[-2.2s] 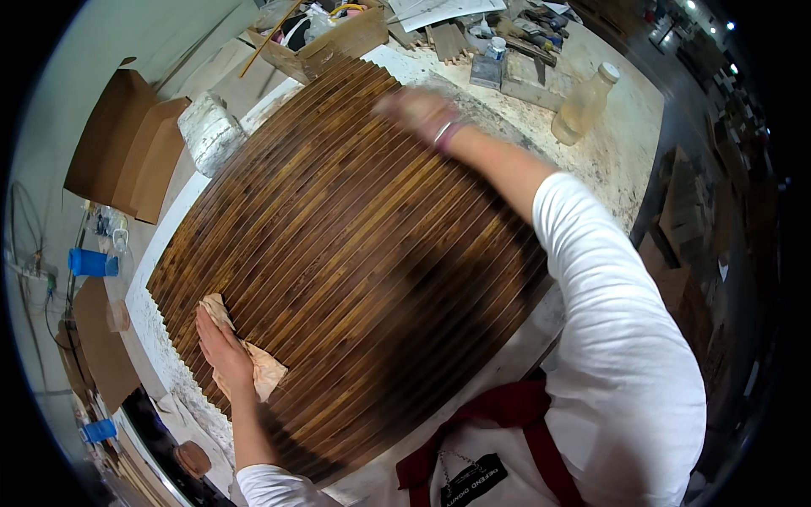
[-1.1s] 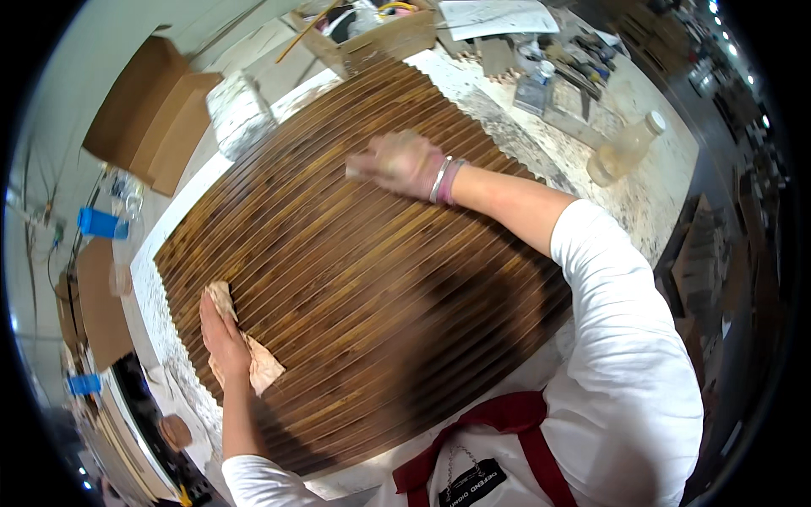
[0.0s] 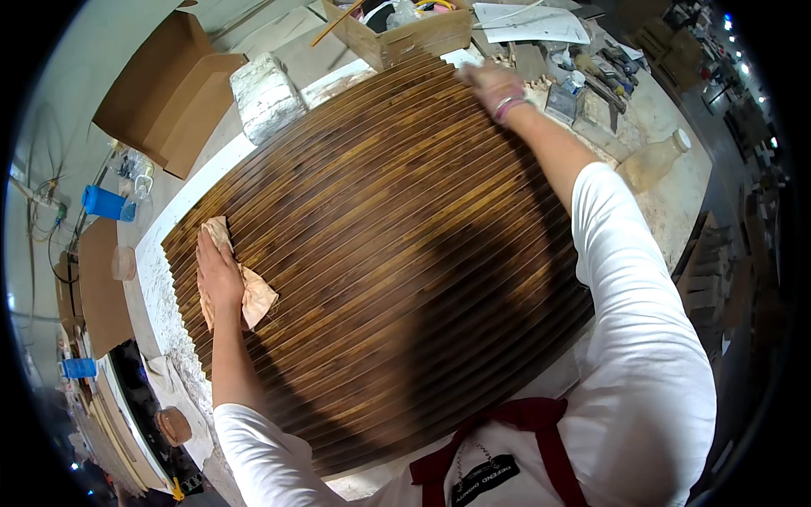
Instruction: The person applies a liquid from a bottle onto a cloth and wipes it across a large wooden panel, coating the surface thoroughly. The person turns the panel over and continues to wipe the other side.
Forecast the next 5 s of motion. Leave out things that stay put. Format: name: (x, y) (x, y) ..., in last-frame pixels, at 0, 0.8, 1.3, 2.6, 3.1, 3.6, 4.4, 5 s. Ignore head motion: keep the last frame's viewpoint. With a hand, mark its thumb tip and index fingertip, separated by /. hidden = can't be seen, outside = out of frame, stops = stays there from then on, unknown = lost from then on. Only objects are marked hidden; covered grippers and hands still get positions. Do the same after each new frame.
peach cloth rag: (241, 281) (238, 287) (238, 288) (240, 243) stops
small gray sanding block: (466, 76) (354, 120) (289, 162) (379, 79) (407, 55) (427, 58) (472, 65) (442, 56)
left hand: (224, 242)/(206, 225) (219, 252)/(200, 235) (222, 249)/(202, 232) (227, 201)/(212, 186) stops
right hand: (455, 81)/(457, 80) (366, 124)/(355, 123) (303, 158)/(299, 157) (397, 70)/(392, 67) (400, 60)/(404, 59) (435, 63)/(434, 58) (459, 69)/(463, 64) (439, 65)/(437, 54)

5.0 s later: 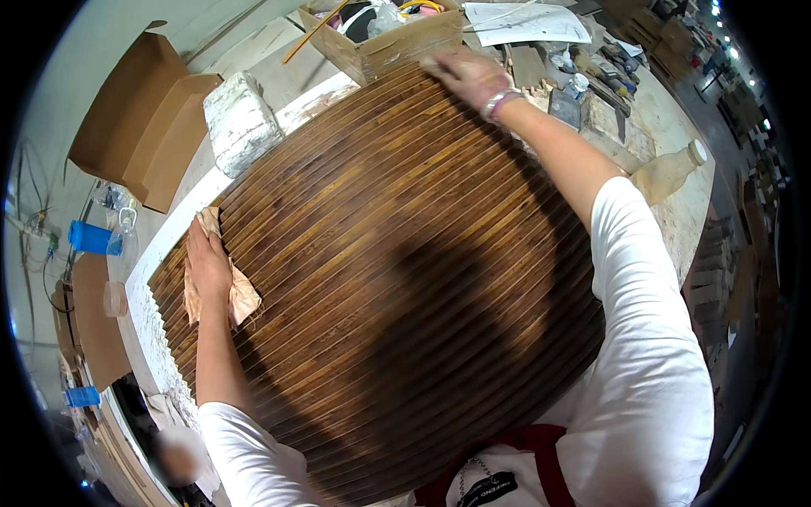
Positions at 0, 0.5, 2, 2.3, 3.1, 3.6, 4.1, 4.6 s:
peach cloth rag: (229, 278) (229, 280) (438, 475) (398, 462) (407, 261) stops
small gray sanding block: (431, 65) (452, 68) hidden (325, 428) (198, 421) (191, 438) (263, 416) (307, 327)
left hand: (209, 235)/(194, 219) (211, 235)/(198, 215) (418, 444)/(405, 432) (331, 438)/(311, 428) (211, 413)/(203, 406) (202, 438)/(195, 433) (260, 428)/(252, 422) (299, 344)/(294, 334)
right hand: (427, 75)/(424, 62) (442, 67)/(447, 58) (422, 450)/(377, 447) (429, 458)/(404, 444) (418, 248)/(422, 230) stops

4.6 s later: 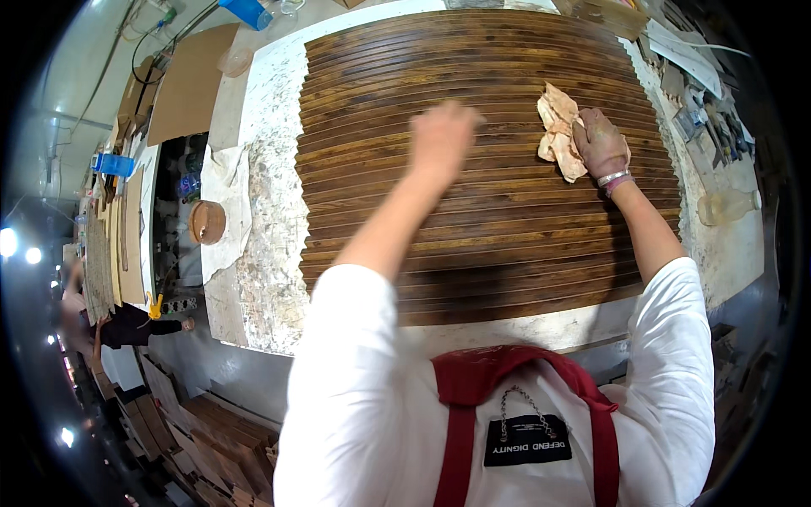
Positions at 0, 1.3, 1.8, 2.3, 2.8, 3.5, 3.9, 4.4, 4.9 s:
peach cloth rag: (561, 131) (557, 139) (558, 141) (554, 140) (560, 140) (545, 75) (540, 73) (542, 73) (548, 75)
small gray sanding block: (471, 119) (291, 124) (285, 120) (378, 82) (282, 112) (476, 69) (312, 62) (272, 103) (389, 25)
left hand: (454, 131)/(456, 120) (306, 119)/(301, 118) (307, 111)/(301, 111) (390, 87)/(384, 82) (293, 111)/(290, 109) (460, 75)/(455, 67) (329, 68)/(319, 70) (284, 99)/(281, 98) (384, 38)/(379, 34)
right hand: (575, 124)/(580, 116) (568, 121)/(559, 112) (567, 124)/(556, 110) (567, 125)/(558, 111) (571, 123)/(562, 112) (556, 78)/(562, 72) stops

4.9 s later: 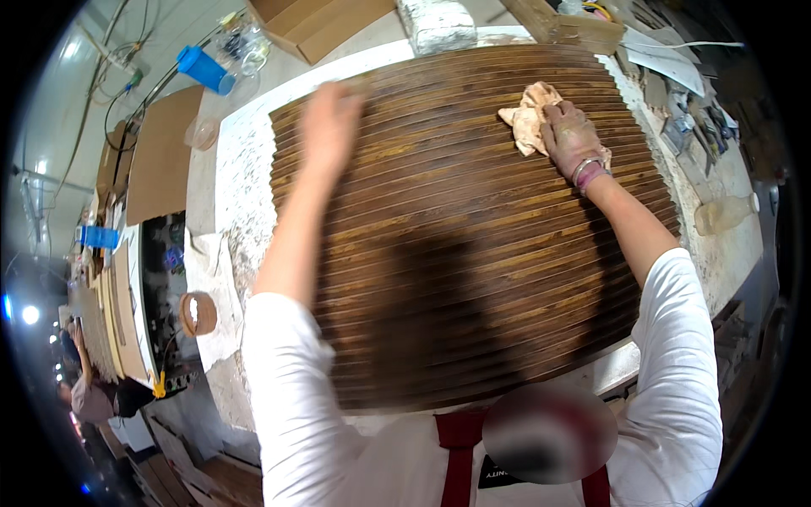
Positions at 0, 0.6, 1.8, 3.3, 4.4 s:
peach cloth rag: (533, 119) (529, 119) (502, 91) (499, 96) (518, 59)
small gray sanding block: (356, 89) (395, 96) (261, 154) (300, 87) (398, 56)
left hand: (352, 105)/(346, 99) (388, 111)/(387, 109) (267, 152)/(261, 153) (305, 92)/(302, 96) (401, 66)/(389, 50)
right hand: (542, 123)/(546, 111) (553, 127)/(554, 112) (516, 93)/(516, 83) (516, 96)/(513, 78) (532, 54)/(523, 37)

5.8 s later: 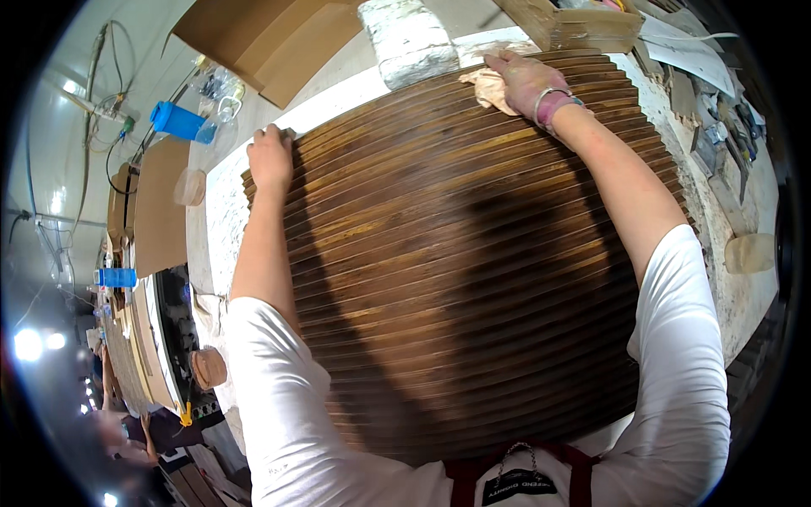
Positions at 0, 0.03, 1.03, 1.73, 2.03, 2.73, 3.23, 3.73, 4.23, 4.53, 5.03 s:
peach cloth rag: (492, 89) (491, 88) (502, 82) (511, 82) (512, 195) (502, 188) (505, 186) (516, 182) (518, 177) (515, 173) (503, 173)
small gray sanding block: (286, 134) (282, 135) (213, 202) (337, 93) (340, 115) (239, 214) (228, 261) (231, 286) (226, 314) (250, 314) (240, 345)
left hand: (297, 130)/(289, 129) (287, 132)/(280, 132) (220, 194)/(217, 198) (355, 96)/(357, 86) (358, 126)/(350, 123) (240, 211)/(236, 210) (236, 249)/(233, 251) (247, 276)/(246, 270) (243, 303)/(236, 297) (263, 304)/(258, 297) (250, 328)/(246, 326)
right hand: (515, 79)/(490, 58) (515, 79)/(489, 58) (519, 73)/(497, 54) (528, 74)/(510, 45) (540, 193)/(523, 179) (528, 191)/(514, 175) (530, 184)/(516, 168) (537, 179)/(526, 163) (538, 175)/(527, 154) (539, 174)/(530, 155) (525, 170)/(517, 152)

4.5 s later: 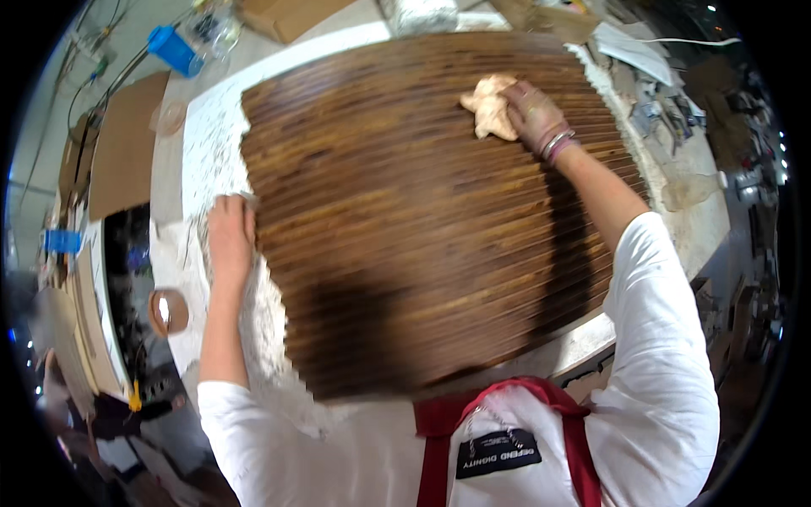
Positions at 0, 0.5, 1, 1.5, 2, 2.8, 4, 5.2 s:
peach cloth rag: (492, 105) (482, 106) (464, 177) (457, 179) (482, 240) (474, 318) (435, 375) (535, 273)
small gray sanding block: (247, 203) (225, 241) (219, 242) (213, 281) (259, 294) (347, 319) (214, 329) (214, 329)
left hand: (250, 211)/(245, 203) (230, 241)/(225, 240) (222, 244)/(217, 244) (216, 280)/(210, 283) (262, 292)/(254, 291) (348, 332)/(340, 330) (420, 378)/(419, 348) unknown
right hand: (511, 106)/(504, 93) (500, 103)/(494, 92) (475, 174)/(470, 167) (467, 176)/(464, 167) (496, 238)/(491, 228) (496, 312)/(486, 297) (454, 377)/(439, 366) (566, 261)/(569, 242)

